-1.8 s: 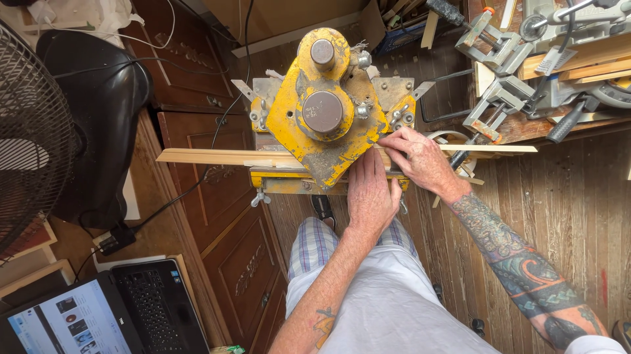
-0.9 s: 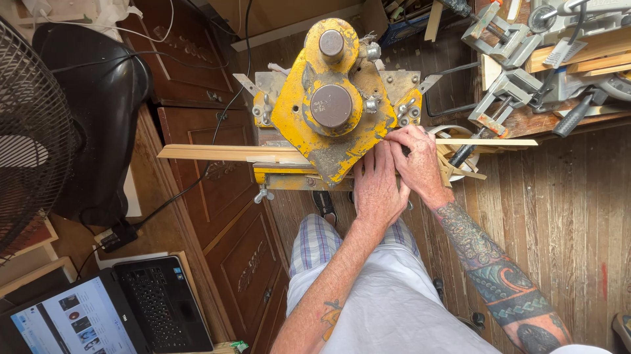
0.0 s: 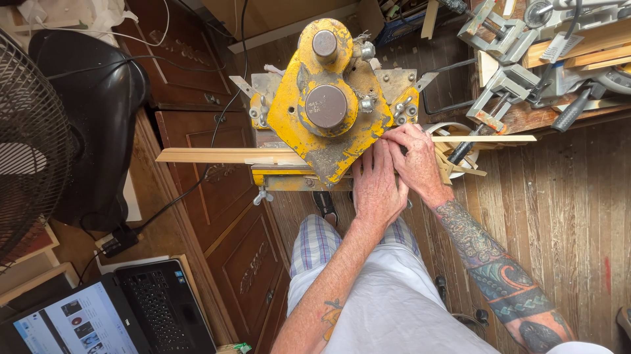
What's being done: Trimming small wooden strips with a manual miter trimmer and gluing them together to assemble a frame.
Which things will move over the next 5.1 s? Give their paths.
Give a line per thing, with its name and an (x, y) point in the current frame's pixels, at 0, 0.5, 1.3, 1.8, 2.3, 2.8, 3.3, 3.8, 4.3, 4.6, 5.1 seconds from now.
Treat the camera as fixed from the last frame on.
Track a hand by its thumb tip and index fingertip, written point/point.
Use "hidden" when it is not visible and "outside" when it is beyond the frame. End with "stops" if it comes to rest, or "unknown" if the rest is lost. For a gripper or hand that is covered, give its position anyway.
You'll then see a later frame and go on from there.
left hand: (402, 175)/(385, 140) (401, 175)/(384, 138) (401, 173)/(383, 139) (396, 172)/(384, 140) (397, 172)/(384, 139) (389, 165)/(382, 138) (387, 162)/(385, 143) (297, 188)/(296, 170) (301, 176)/(302, 171) stops
right hand: (388, 140)/(380, 138) (387, 140)/(379, 138) (386, 141)/(379, 138) (391, 144)/(381, 136) (391, 145)/(381, 136) (385, 173)/(382, 139) (376, 169)/(380, 138) (367, 180)/(379, 140) stops

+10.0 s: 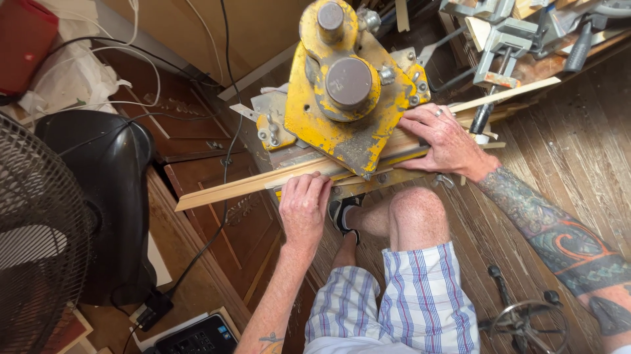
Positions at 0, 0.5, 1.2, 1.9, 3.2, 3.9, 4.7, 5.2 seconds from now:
thin pale wooden strip: (478, 102) (477, 102) (476, 103) (476, 103) (480, 100) (494, 92) stops
left hand: (328, 180)/(327, 181) (329, 181)/(327, 182) (329, 180)/(327, 182) (329, 180)/(327, 181) (424, 159)/(417, 127) (431, 153)/(414, 118) (420, 146)/(413, 117) (419, 146)/(412, 116)
right hand: (394, 163)/(396, 125) (394, 164)/(397, 124) (394, 164)/(400, 126) (394, 164)/(398, 125) (410, 140)/(400, 109) (434, 114)/(418, 109) (424, 116)/(415, 112) (423, 117)/(414, 112)

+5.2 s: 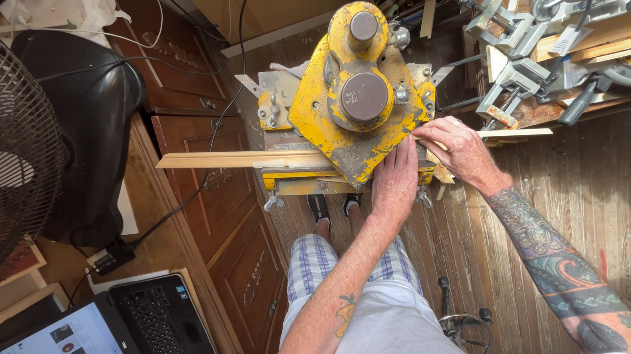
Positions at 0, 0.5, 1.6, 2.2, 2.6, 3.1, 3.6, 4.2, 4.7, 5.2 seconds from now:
left hand: (408, 165)/(409, 136) (407, 165)/(409, 136) (407, 175)/(413, 143) (409, 177)/(409, 153) (357, 221)/(355, 197) (302, 180)/(299, 169) stops
right hand: (419, 140)/(412, 133) (420, 139)/(414, 134) (417, 168)/(400, 135) (394, 165)/(390, 143) (383, 174)/(393, 139) stops

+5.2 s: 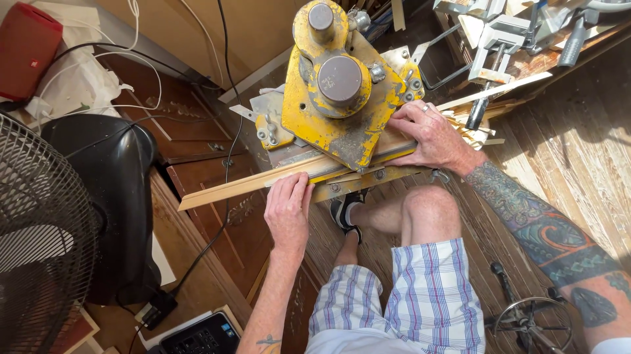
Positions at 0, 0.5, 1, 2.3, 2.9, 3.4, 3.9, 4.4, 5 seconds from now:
thin pale wooden strip: (471, 97) (472, 97) (472, 96) (473, 96) (469, 97) (471, 98) (479, 97) (525, 98) outside
left hand: (312, 184)/(306, 175) (312, 184)/(307, 175) (312, 184)/(307, 175) (311, 184)/(306, 176) (312, 184)/(306, 175) (311, 185)/(306, 176) (313, 185)/(307, 175) (427, 199)/(406, 175) (573, 203)/(558, 166)
right hand: (386, 162)/(385, 124) (383, 161)/(386, 124) (383, 161)/(386, 125) (382, 161)/(385, 124) (384, 162)/(384, 124) (383, 162)/(384, 124) (399, 135)/(384, 122) (443, 130)/(422, 124) (625, 196)/(603, 206)

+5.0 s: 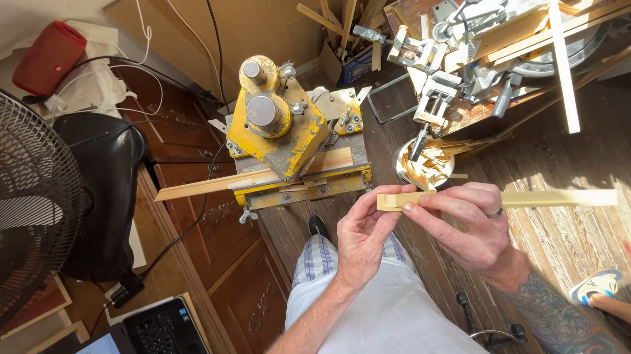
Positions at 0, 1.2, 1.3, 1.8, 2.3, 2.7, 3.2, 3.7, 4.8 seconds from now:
thin pale wooden strip: (508, 200) (503, 213) (488, 200) (411, 140) (406, 141) (416, 143) (420, 142) (420, 143) (394, 131)
left hand: (400, 211)/(397, 185) (385, 214)/(385, 193) (377, 204)/(378, 186) (342, 165)/(340, 154) (344, 162)/(343, 149) (352, 168)/(353, 153) (354, 167)/(354, 152) (352, 167)/(351, 153) (337, 150)/(332, 147)
right hand: (425, 208)/(406, 212) (415, 223)/(394, 208) (403, 210)/(391, 193) (362, 160)/(352, 155) (363, 162)/(351, 154) (370, 165)/(360, 158) (373, 164)/(363, 159) (371, 163)/(361, 159) (355, 148)/(346, 145)

